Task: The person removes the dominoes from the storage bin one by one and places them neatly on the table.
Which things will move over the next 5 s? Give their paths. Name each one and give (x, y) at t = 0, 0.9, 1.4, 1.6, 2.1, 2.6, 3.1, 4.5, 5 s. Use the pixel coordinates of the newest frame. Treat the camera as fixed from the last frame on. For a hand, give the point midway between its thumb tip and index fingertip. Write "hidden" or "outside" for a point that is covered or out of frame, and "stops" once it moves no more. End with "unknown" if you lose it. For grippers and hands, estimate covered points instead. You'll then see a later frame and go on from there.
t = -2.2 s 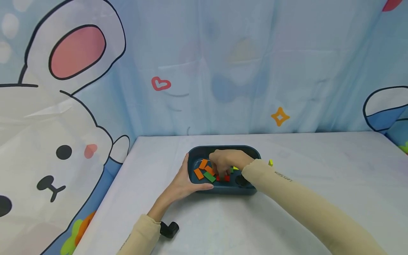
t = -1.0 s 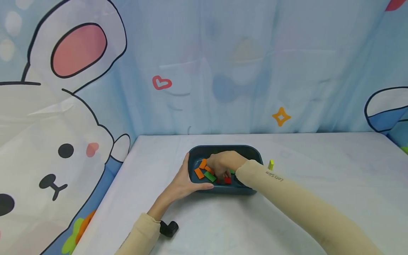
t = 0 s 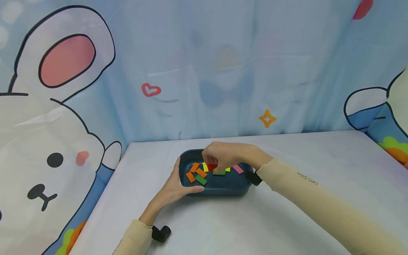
red domino: (212, 167) (271, 155) (265, 165) stops
right hand: (223, 170) (279, 153) (273, 163) (274, 165) (275, 166) (275, 166) (275, 166) (271, 149) (233, 151)

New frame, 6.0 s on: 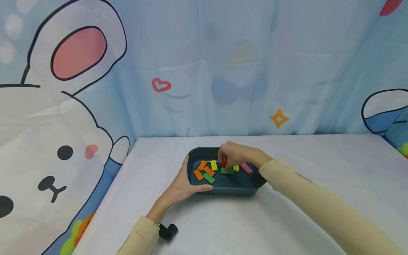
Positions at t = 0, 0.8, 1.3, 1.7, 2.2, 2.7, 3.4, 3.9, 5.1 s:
green domino: (227, 171) (229, 175) (229, 178) (229, 178) (222, 171) (235, 151) (285, 158) (283, 169) (283, 169)
right hand: (233, 166) (235, 175) (236, 177) (237, 178) (231, 172) (246, 153) (294, 155) (291, 166) (291, 168)

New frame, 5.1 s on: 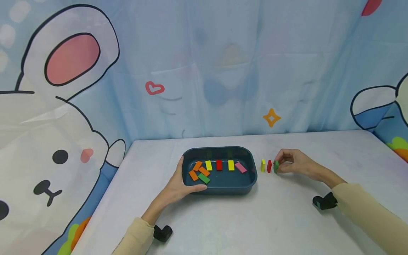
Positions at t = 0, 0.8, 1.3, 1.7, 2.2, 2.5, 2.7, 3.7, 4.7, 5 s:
red domino: (219, 165) (219, 165) (219, 165) (219, 165) (219, 165) (219, 165) (219, 165) hidden (208, 166) (209, 167)
right hand: (284, 165) (291, 165) (276, 147) (240, 144) (228, 154) (229, 161) (230, 165) (221, 166) stops

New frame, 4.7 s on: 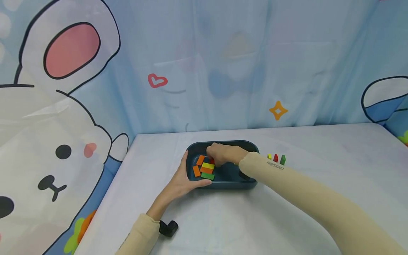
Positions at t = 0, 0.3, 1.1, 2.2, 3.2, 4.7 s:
red domino: (212, 161) (213, 162) (219, 160) (302, 144) (290, 162) (291, 162)
right hand: (225, 163) (226, 163) (229, 162) (308, 141) (298, 159) (299, 159)

